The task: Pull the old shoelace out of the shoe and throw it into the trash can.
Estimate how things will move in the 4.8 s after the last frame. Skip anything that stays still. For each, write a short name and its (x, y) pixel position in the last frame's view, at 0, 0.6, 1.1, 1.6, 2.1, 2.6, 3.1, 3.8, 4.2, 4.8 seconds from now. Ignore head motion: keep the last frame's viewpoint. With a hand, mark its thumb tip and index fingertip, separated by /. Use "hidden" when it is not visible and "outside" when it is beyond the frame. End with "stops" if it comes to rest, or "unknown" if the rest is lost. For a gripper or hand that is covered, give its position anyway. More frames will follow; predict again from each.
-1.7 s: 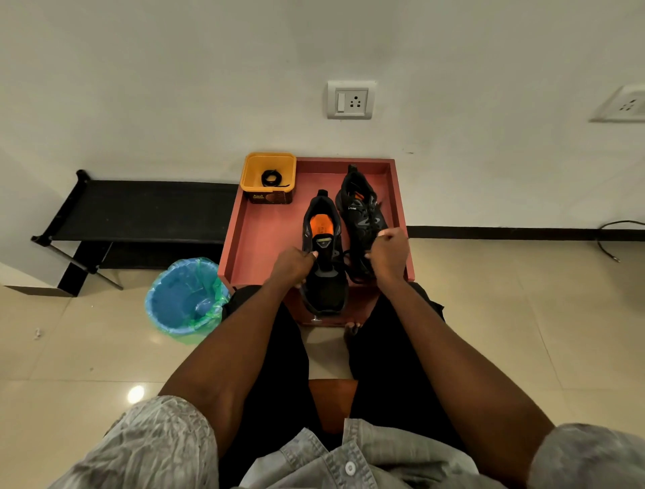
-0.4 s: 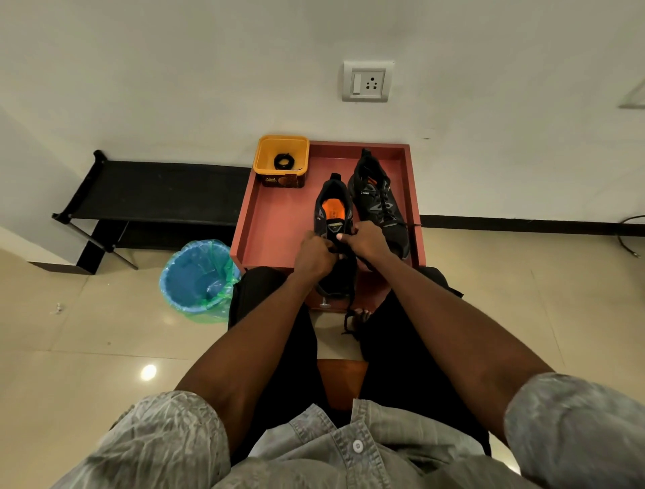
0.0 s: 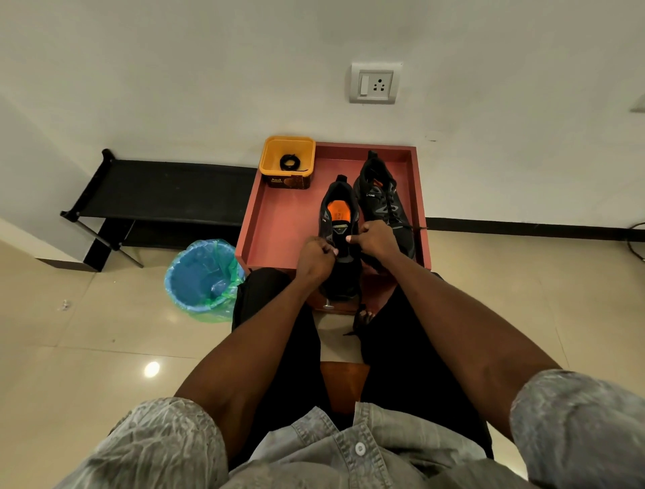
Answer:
black shoelace: (343, 259) (332, 246) (319, 239) (329, 239) (311, 233) (326, 233) (317, 236) (322, 243) (319, 228) (237, 185)
left hand: (333, 250)/(333, 259) (327, 233)/(329, 232) (310, 232)/(311, 237) (327, 232)/(328, 233) (303, 230)/(303, 232) (334, 240)/(334, 237) (320, 239)/(321, 240) (339, 264)/(330, 252) (321, 237)/(323, 234) (224, 171)/(228, 180)
right hand: (346, 239)/(365, 241) (347, 237)/(363, 242) (347, 237)/(362, 242) (346, 237)/(363, 242) (344, 238)/(360, 241) (343, 237)/(357, 238) (344, 237)/(358, 239) (364, 270)/(364, 270) (359, 225)/(355, 230) (239, 135)/(234, 122)

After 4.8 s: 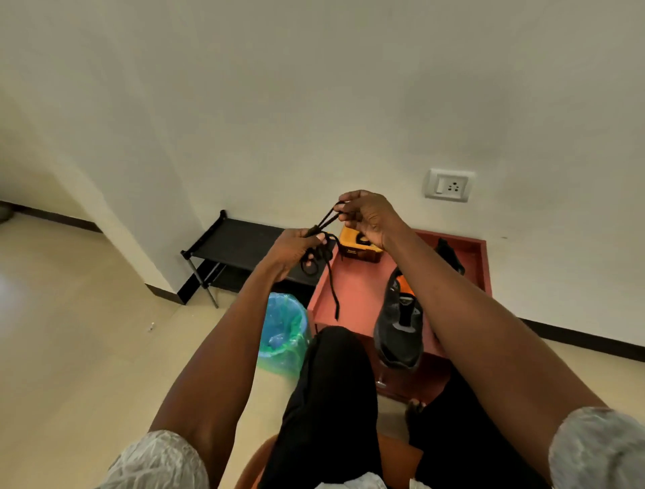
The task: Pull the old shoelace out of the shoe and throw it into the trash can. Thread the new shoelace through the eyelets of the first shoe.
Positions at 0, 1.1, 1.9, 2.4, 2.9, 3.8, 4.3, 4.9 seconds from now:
black shoelace: (321, 250) hidden (279, 339) stops
black shoelace: (365, 238) (365, 238) (360, 238) (369, 227) (398, 320) (422, 342) (424, 336) (430, 332)
left hand: (324, 237)/(325, 243) (319, 270)/(316, 266) (334, 265)/(334, 243) (336, 264)/(330, 253) (398, 334)/(398, 333) (384, 336)/(388, 340) (392, 330)/(394, 334) (386, 325)/(390, 326)
right hand: (342, 213)/(342, 204) (358, 259)/(352, 264) (365, 233)/(366, 234) (382, 225)/(382, 226) (411, 329)/(414, 326) (494, 351)/(492, 343) (463, 341)/(456, 339) (487, 344)/(483, 335)

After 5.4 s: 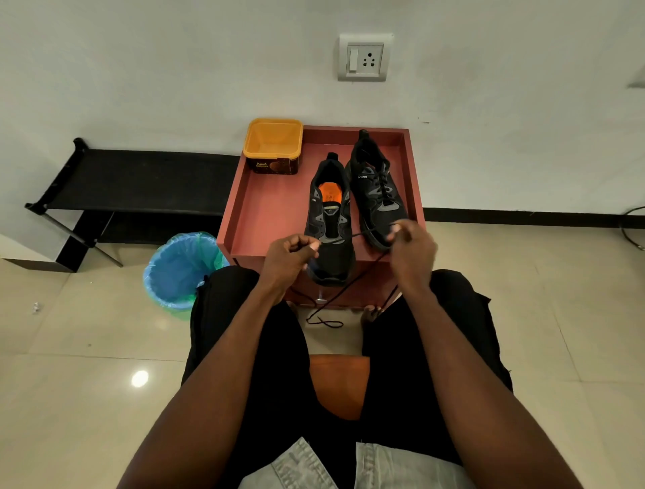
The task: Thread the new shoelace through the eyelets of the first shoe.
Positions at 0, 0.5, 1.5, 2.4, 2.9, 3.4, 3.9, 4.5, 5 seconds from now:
black shoelace: (358, 267) (336, 296) (330, 311) (332, 310) (333, 310) (333, 311) (333, 309) (325, 299) (324, 299)
left hand: (313, 246)/(317, 245) (321, 250)/(324, 249) (331, 238)/(333, 241) (324, 237)/(333, 231) (327, 238)/(334, 231) (334, 236)/(334, 232) (334, 235)/(333, 236) (312, 240)/(318, 245) (328, 242)/(321, 248)
right hand: (401, 232)/(393, 226) (362, 244)/(354, 240) (353, 250)/(351, 238) (353, 232)/(349, 232) (351, 232)/(345, 234) (348, 234)/(343, 233) (341, 229)/(344, 226) (341, 224)/(348, 232) (338, 225)/(352, 239)

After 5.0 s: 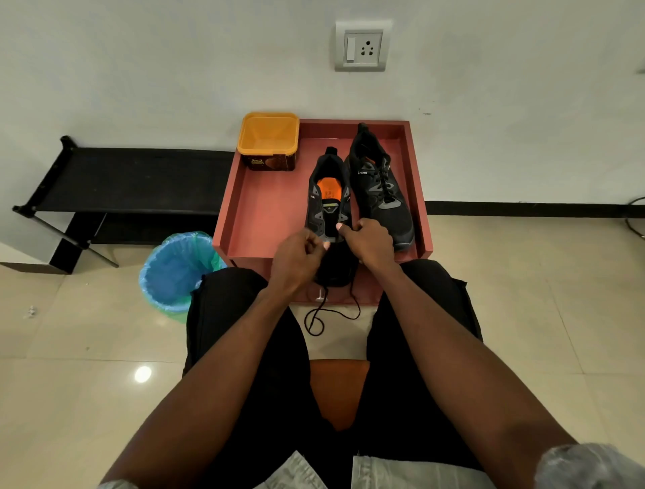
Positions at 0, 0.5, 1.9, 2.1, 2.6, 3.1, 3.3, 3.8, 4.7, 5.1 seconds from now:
black shoelace: (324, 302) (324, 311) (327, 310) (328, 304) (336, 298) (331, 288) (320, 281) (311, 264) (318, 257) (355, 250)
left hand: (328, 243)/(320, 250) (330, 255)/(326, 255) (330, 293)/(315, 299) (336, 243)/(319, 250) (331, 269)/(327, 274) (339, 256)/(332, 257) (324, 251)/(320, 255) (315, 251)/(316, 257) (323, 239)/(321, 246) (311, 239)/(312, 243)
right hand: (338, 224)/(353, 239) (337, 219)/(354, 228) (331, 223)/(348, 223) (331, 224)/(346, 226) (331, 224)/(344, 224) (332, 224)/(349, 227) (342, 219)/(348, 222) (324, 245)/(315, 246) (331, 243)/(325, 239) (365, 230)/(364, 221)

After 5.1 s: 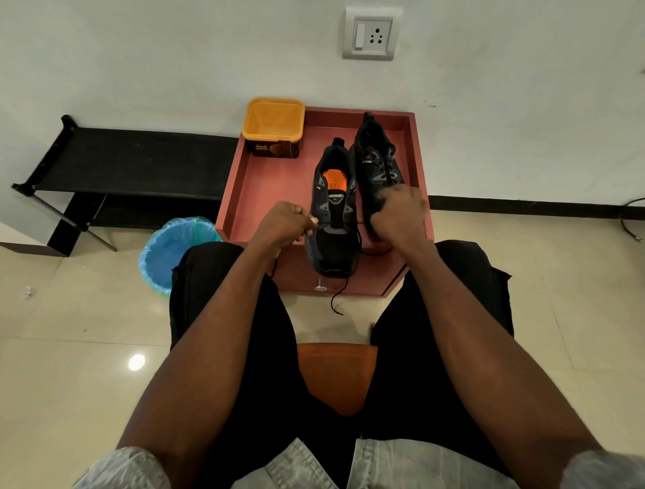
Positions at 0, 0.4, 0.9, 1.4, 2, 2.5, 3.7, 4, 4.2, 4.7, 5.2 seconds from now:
black shoelace: (358, 237) (354, 226) (354, 236) (345, 245) (349, 269) (345, 277) (351, 278) (351, 278) (349, 277) (338, 266) (339, 261)
left hand: (315, 224)/(315, 228) (309, 220)/(310, 220) (315, 217)/(316, 218) (324, 216)/(325, 221) (312, 209)/(315, 213) (315, 224)/(318, 228) (322, 230)/(325, 226) (324, 225)/(324, 226) (322, 223)/(323, 227) (305, 241)/(311, 247) (322, 228)/(313, 232)
right hand: (368, 217)/(367, 208) (386, 207)/(385, 211) (358, 211)/(352, 215) (328, 219)/(327, 219) (345, 216)/(338, 220) (340, 220)/(340, 226) (334, 232)/(328, 228) (332, 227)/(331, 228) (335, 220)/(329, 222) (342, 208)/(337, 194) (345, 211)/(339, 194)

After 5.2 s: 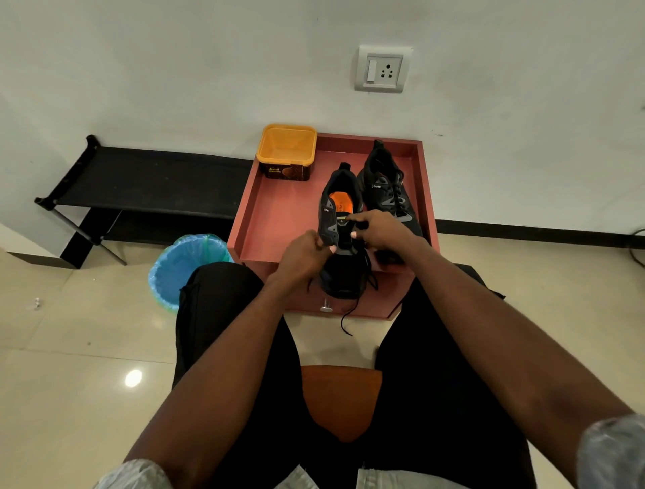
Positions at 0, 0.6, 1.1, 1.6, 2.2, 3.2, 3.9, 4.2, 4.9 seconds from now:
black shoelace: (348, 282) (320, 292) (342, 272) (314, 279) (319, 277) (340, 263) (347, 263) (352, 265) (363, 268)
left hand: (331, 249)/(322, 254) (312, 315)/(304, 316) (324, 253)/(321, 254) (321, 262)/(309, 262) (323, 254)/(321, 258) (321, 253)/(318, 257) (353, 279)/(331, 256) (348, 279)/(329, 250) (340, 271)/(318, 246)
right hand: (354, 233)/(349, 216) (348, 235)/(345, 219) (346, 234)/(344, 220) (348, 234)/(346, 218) (344, 237)/(345, 218) (360, 241)/(369, 246) (360, 242)/(367, 248) (363, 244)/(361, 246) (363, 252)/(360, 248)

